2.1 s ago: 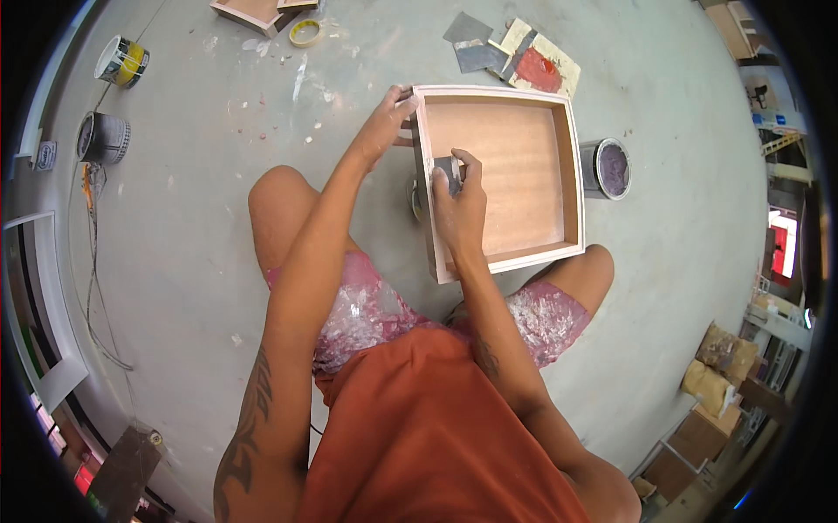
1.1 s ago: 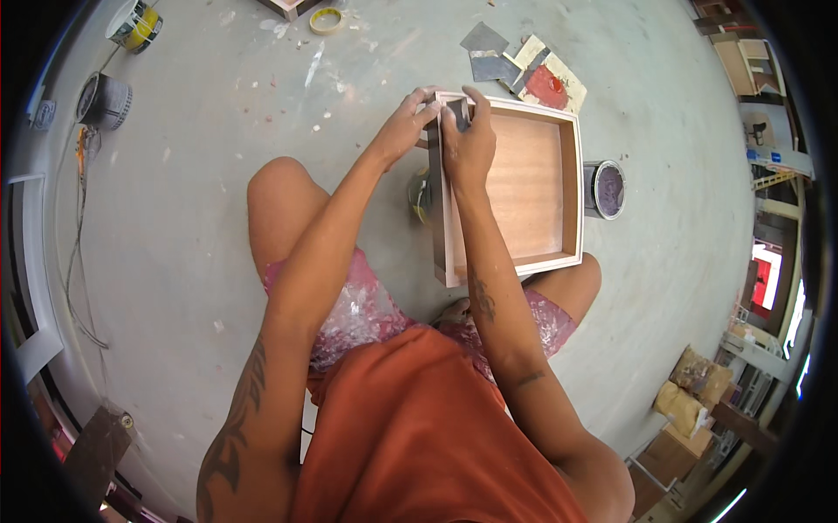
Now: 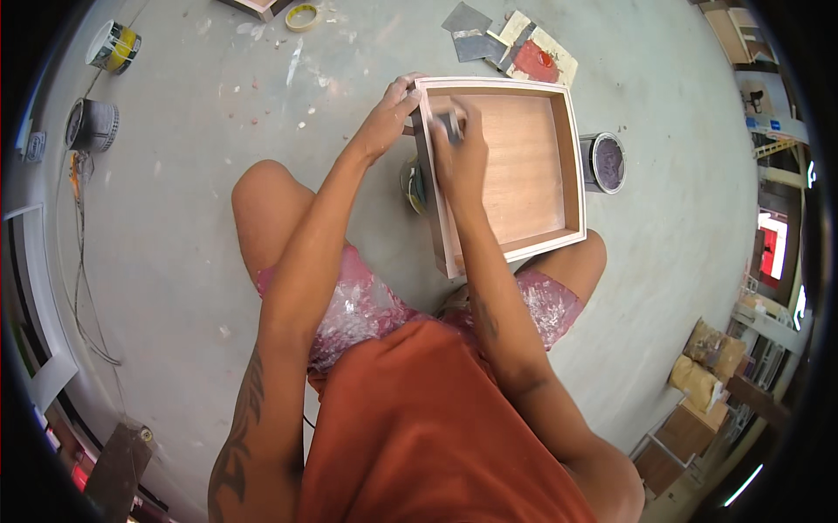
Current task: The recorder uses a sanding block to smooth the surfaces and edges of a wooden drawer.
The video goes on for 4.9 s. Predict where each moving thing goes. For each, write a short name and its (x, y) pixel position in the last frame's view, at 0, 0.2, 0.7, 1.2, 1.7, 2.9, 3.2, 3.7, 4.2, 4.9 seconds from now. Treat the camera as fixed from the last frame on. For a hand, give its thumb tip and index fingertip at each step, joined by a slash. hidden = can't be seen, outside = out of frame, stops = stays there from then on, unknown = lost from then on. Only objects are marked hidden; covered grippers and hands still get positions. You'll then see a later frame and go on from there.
grey sanding block: (449, 127) (444, 139) (448, 166) (437, 98) (448, 121) (446, 112) (443, 112) (423, 116) (431, 116) (412, 120)
large square wooden drawer: (501, 173) (498, 174) (496, 171) (505, 175) (505, 173) (506, 178) (507, 176) (493, 168) (496, 169) (482, 174)
left hand: (420, 91)/(426, 80) (415, 91)/(420, 81) (414, 92)/(418, 79) (420, 96)/(429, 84) (420, 100)/(429, 88) (419, 105)/(430, 96) (417, 103)/(429, 93) (396, 102)/(404, 90) (399, 96)/(408, 85) (384, 90)/(401, 89)
right hand: (436, 119)/(455, 99) (433, 137)/(454, 114) (436, 153)/(454, 129) (429, 105)/(447, 81) (432, 114)/(449, 91) (433, 112)/(453, 91) (434, 114)/(453, 94) (412, 117)/(435, 101) (417, 115)/(441, 100) (404, 126)/(421, 126)

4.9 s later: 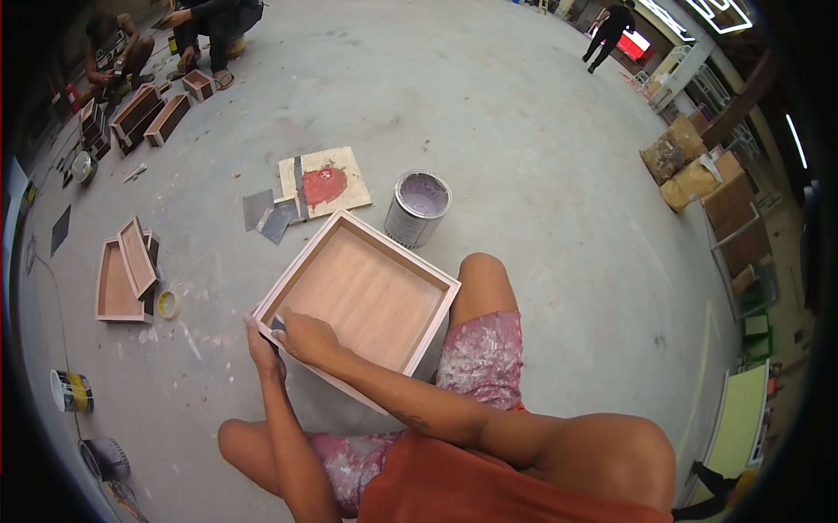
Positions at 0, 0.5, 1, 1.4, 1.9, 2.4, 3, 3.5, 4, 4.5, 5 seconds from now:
grey sanding block: (278, 324) (271, 320) (276, 331) (289, 343) (281, 333) (265, 318) (315, 347) (301, 336) (281, 315) stops
right hand: (276, 333)/(287, 321) (266, 326)/(273, 315) (272, 333)/(280, 325) (281, 343)/(287, 335) (273, 334)/(281, 326) (264, 325)/(271, 315) (293, 346)/(299, 337) (285, 336)/(294, 328) (273, 324)/(279, 316) stops

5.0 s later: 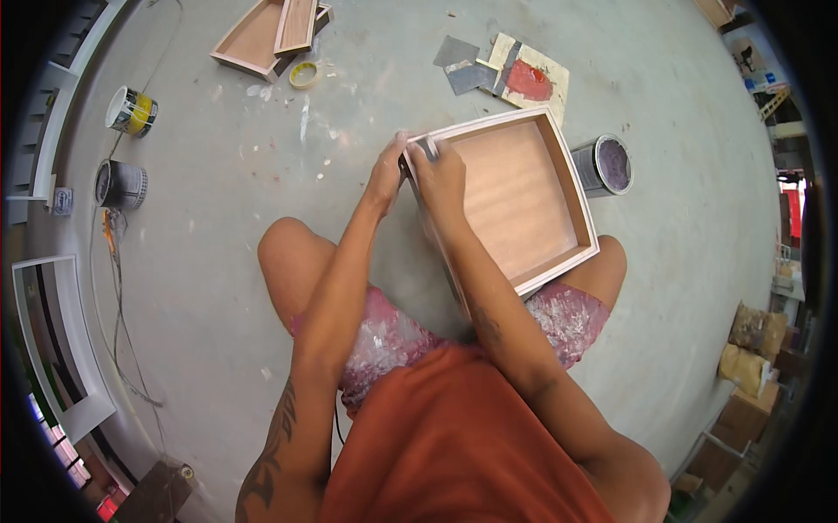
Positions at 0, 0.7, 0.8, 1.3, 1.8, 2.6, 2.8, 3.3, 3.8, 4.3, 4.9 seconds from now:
grey sanding block: (427, 148) (435, 176) (436, 184) (441, 167) (441, 170) (448, 191) (452, 220) (460, 239) (453, 206) (460, 248) (448, 189)
right hand: (415, 150)/(421, 151) (421, 172)/(430, 177) (421, 174)/(428, 179) (425, 172)/(431, 173) (431, 177)/(440, 178) (438, 194)/(447, 199) (438, 212)/(448, 218) (442, 227)/(451, 231) (441, 212)/(451, 220) (443, 231)/(456, 238) (436, 192)/(446, 199)

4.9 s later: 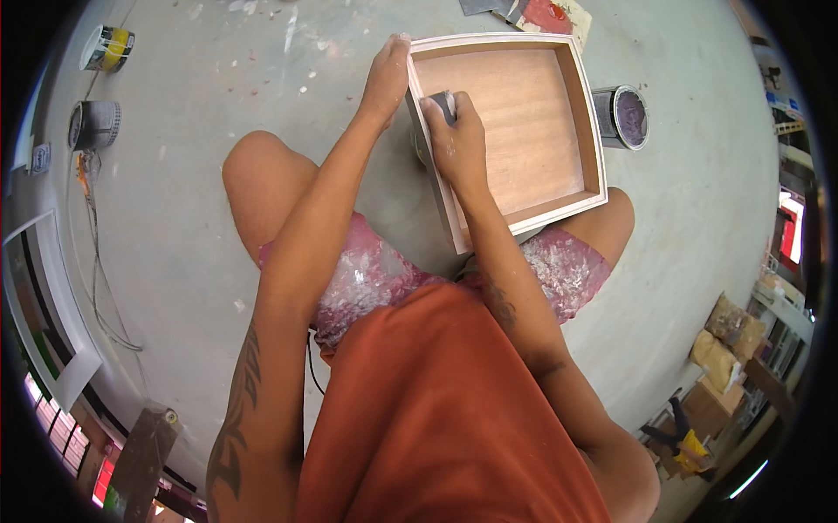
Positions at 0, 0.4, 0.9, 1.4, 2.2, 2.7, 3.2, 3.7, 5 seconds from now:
grey sanding block: (443, 107) (441, 94) (442, 104) (451, 68) (430, 132) (418, 74) (416, 72) (412, 70) (467, 147)
large square wooden drawer: (507, 135) (508, 134) (507, 136) (502, 134) (497, 132) (504, 133) (506, 131) (504, 129) (524, 119)
left hand: (401, 36)/(413, 38) (397, 37)/(405, 39) (394, 38)/(395, 38) (395, 39)/(400, 40) (394, 39)/(420, 44) (398, 41)/(426, 45) (400, 40)/(419, 41) (401, 39)/(406, 38) (414, 40)/(424, 34)
right hand: (428, 110)/(439, 118) (424, 101)/(436, 111) (425, 109)/(438, 115) (437, 68)/(447, 72) (429, 137)/(424, 115) (425, 81)/(414, 67) (426, 80)/(417, 67) (428, 78)/(417, 68) (442, 148)/(443, 122)

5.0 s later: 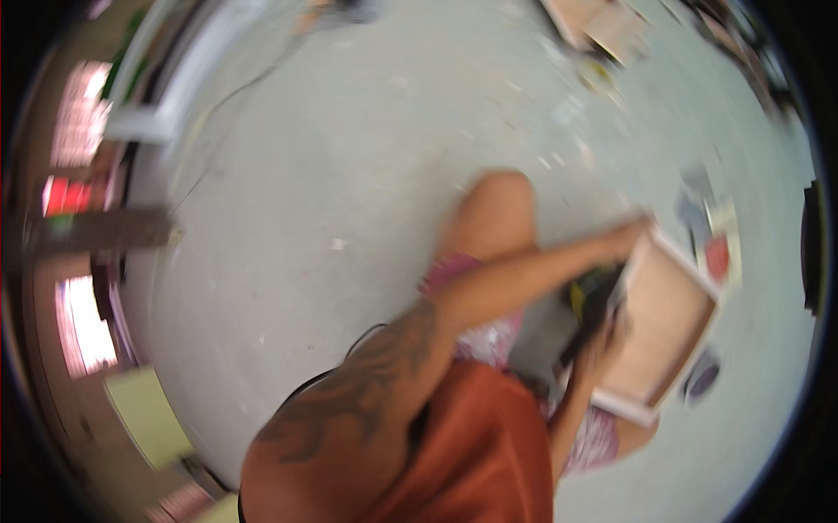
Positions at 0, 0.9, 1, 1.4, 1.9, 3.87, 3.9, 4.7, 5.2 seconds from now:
grey sanding block: (613, 318) (618, 301) (602, 327) (612, 324) (634, 263) (628, 231) (622, 238) (647, 200) (621, 222)
large square wooden drawer: (652, 327) (652, 316) (649, 313) (654, 325) (644, 325) (640, 311) stops
left hand: (642, 211)/(648, 209) (660, 213)/(653, 217) (659, 213)/(652, 217) (658, 231)/(660, 222) (642, 207)/(646, 218) (639, 176)/(651, 190) (638, 177)/(651, 191) (640, 179)/(650, 199) (633, 175)/(647, 197)
right hand: (601, 305)/(613, 287) (611, 315)/(618, 305) (599, 335)/(608, 322) (606, 328)/(621, 310) (626, 269)/(637, 248) (633, 270)/(634, 231) (630, 274)/(631, 235) (641, 253)/(646, 210) (625, 257)/(632, 221)

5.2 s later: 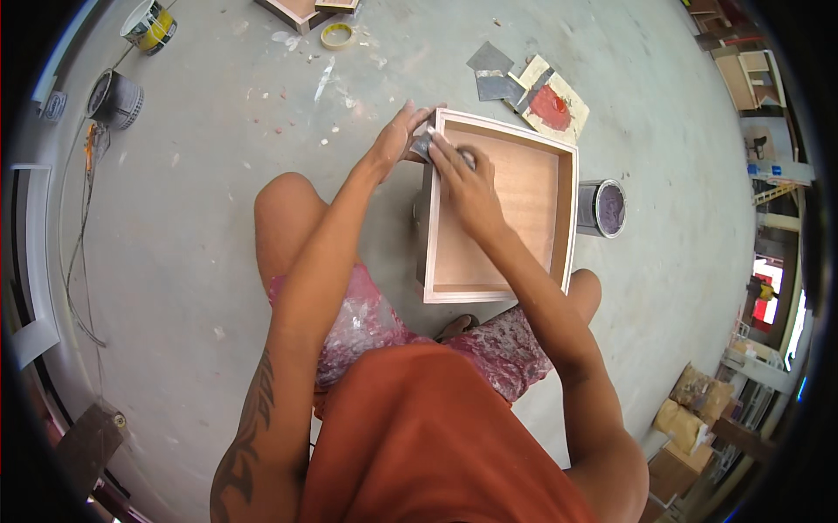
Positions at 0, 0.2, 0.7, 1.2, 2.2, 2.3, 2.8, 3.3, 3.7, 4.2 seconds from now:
grey sanding block: (426, 144) (433, 122) (434, 119) (446, 107) (466, 111) (438, 99) (467, 112) (448, 105) (466, 105) (425, 226)
left hand: (412, 98)/(443, 107) (417, 96)/(447, 107) (419, 97)/(441, 104) (421, 100)/(432, 107) (431, 104)/(440, 107) stops
right hand: (452, 171)/(434, 137) (453, 164)/(439, 130) (452, 156)/(441, 122) (465, 143)/(459, 110) (461, 139)/(457, 106) (453, 136)/(446, 102) (471, 140)/(463, 107) (459, 136)/(451, 105) (466, 136)/(462, 103) (461, 243)/(433, 213)

